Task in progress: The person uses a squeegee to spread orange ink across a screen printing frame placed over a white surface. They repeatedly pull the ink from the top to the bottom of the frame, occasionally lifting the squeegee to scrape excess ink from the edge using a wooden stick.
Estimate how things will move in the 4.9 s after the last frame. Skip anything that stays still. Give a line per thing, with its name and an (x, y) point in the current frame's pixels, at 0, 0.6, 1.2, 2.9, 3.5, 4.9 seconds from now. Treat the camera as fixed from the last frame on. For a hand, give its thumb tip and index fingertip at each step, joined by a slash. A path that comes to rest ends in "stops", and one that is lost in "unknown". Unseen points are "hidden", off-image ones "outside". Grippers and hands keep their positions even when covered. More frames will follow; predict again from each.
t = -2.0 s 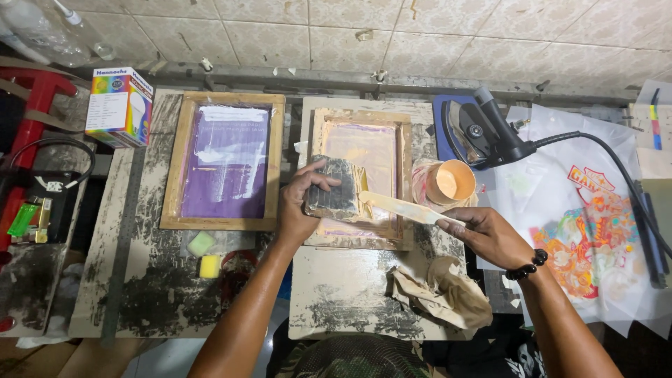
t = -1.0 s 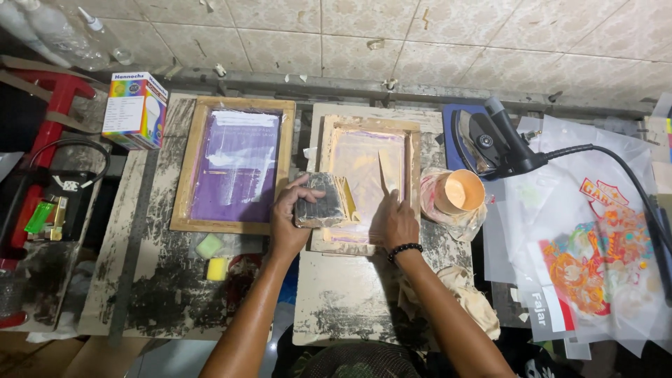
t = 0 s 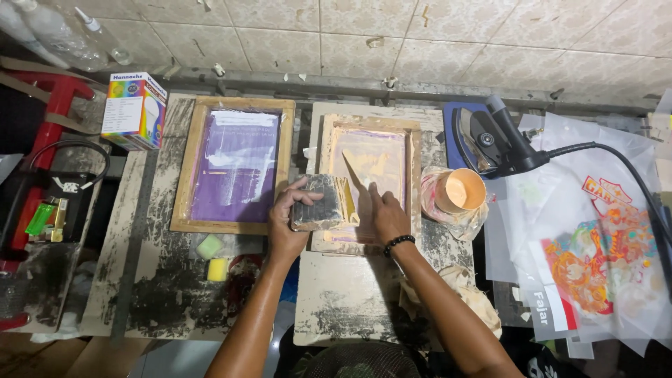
dark metal squeegee: (322, 203) (320, 197) (350, 194) (360, 147) (366, 161) (370, 177)
wooden ink stick: (355, 174) (363, 200) (471, 209) stops
left hand: (324, 215)/(309, 209) (319, 208)/(308, 203) (350, 206)/(329, 186) unknown
right hand: (378, 215)/(373, 192) (387, 235)/(375, 216) (488, 228)/(485, 221) (375, 169)/(375, 164) (383, 174)/(383, 167) (391, 177)/(388, 178)

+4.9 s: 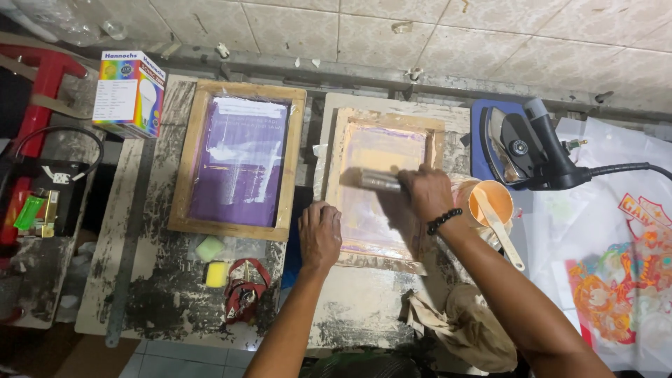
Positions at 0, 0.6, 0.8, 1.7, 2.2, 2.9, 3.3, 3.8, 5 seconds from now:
dark metal squeegee: (382, 181) (371, 182) (377, 192) (370, 192) (376, 197) (373, 201) (375, 188) (374, 176) (373, 201)
right hand: (405, 183)/(403, 183) (394, 186)/(396, 188) (402, 194)/(403, 196) (391, 194)/(394, 193) (395, 192)/(395, 193) (396, 205)/(398, 202) (394, 193)/(391, 190) (398, 181)/(397, 182) (399, 205)/(398, 202)

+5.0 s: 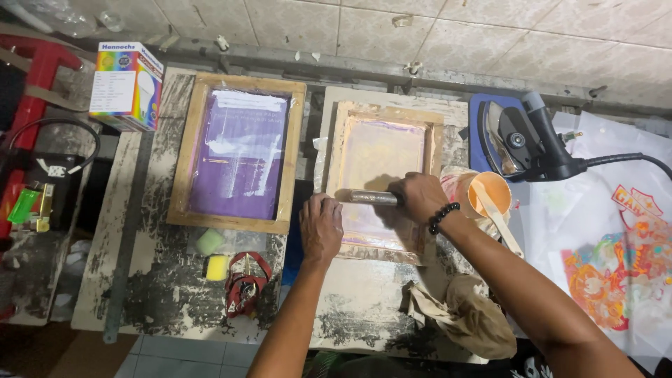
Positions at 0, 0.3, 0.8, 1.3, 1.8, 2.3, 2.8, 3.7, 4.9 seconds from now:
dark metal squeegee: (374, 197) (372, 169) (375, 152) (377, 158) (379, 138) (369, 204) (423, 176) (527, 161) (391, 147)
wooden screen frame with orange ink: (383, 182) (381, 183) (381, 183) (382, 184) (382, 185) (383, 180) (383, 188) (400, 183) (382, 188)
left hand: (341, 208)/(336, 211) (340, 207)/(335, 212) (341, 208)/(335, 212) (340, 207)/(335, 212) (340, 210)/(335, 214) (338, 210)/(335, 212) (344, 261)/(338, 245) (354, 240)/(346, 223) (350, 259)/(343, 229)
right hand: (399, 201)/(399, 198) (392, 177)/(390, 174) (399, 163)/(395, 158) (397, 163)/(396, 168) (407, 148)/(405, 147) (396, 215)/(399, 212) (434, 200)/(433, 187) (513, 186)/(531, 170) (410, 165)/(411, 159)

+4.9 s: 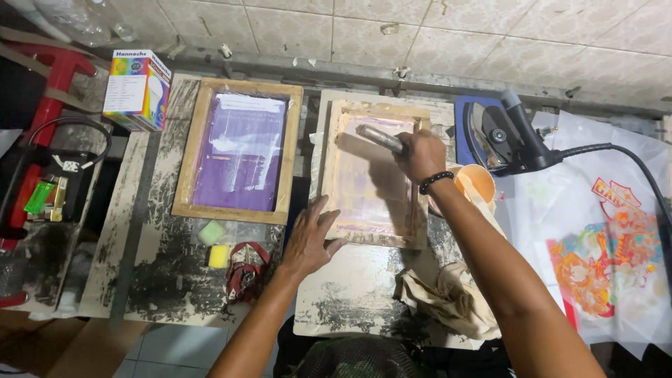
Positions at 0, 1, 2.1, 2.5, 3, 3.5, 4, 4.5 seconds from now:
dark metal squeegee: (382, 139) (367, 178) (371, 169) (372, 170) (367, 184) (373, 182) (366, 184) (367, 174)
left hand: (345, 239)/(338, 212) (346, 202)/(330, 181) stops
right hand: (400, 155)/(401, 149) (384, 182)/(386, 183) (393, 172)/(392, 171) (391, 168)/(390, 171) (389, 188)/(390, 186) (392, 179)/(393, 181) (390, 185)/(386, 182) (386, 178)/(385, 179)

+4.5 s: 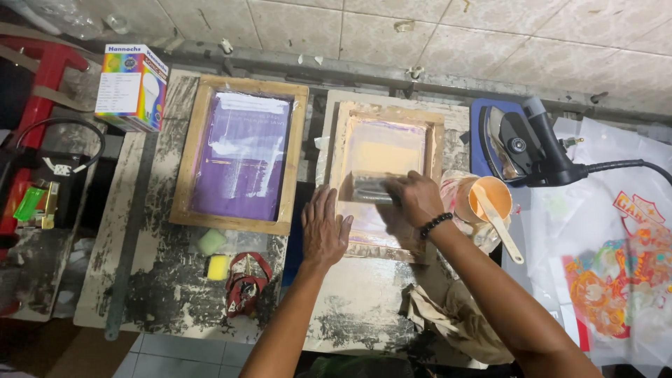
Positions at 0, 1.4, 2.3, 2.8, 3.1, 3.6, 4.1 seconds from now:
dark metal squeegee: (375, 187) (379, 139) (381, 198) (373, 192) (378, 164) (382, 160) (373, 207)
right hand: (394, 192)/(393, 193) (404, 153)/(404, 146) (399, 195)/(396, 194) (401, 196)/(399, 192) (404, 175)/(403, 175) (406, 170)/(406, 169) (397, 213)/(395, 207)

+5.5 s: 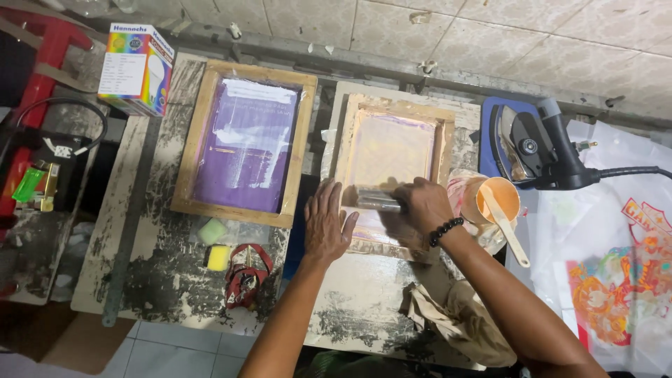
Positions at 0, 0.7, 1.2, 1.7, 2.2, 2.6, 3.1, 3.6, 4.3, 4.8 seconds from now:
dark metal squeegee: (379, 200) (394, 158) (379, 199) (386, 159) (389, 138) (379, 213) (439, 205) (455, 214) (513, 199) (593, 170)
wooden screen frame with orange ink: (393, 176) (394, 180) (394, 179) (390, 182) (389, 183) (392, 182) (393, 185) (392, 182) (398, 185) (424, 167)
left hand: (357, 214)/(340, 185) (357, 214)/(339, 185) (355, 214)/(339, 185) (359, 253)/(338, 214) (346, 258)/(339, 230) (340, 254)/(339, 229) (341, 262)/(340, 238) (339, 250)/(337, 239) (341, 245)/(340, 233) (369, 195)/(364, 176)
right hand: (405, 208)/(402, 201) (417, 166)/(411, 159) (404, 206)/(402, 201) (402, 171)/(397, 168) (414, 148)/(410, 144) (404, 220)/(403, 216) (437, 218)/(443, 205) (450, 227)/(461, 214) (510, 212)/(524, 199) (584, 197)/(602, 183)

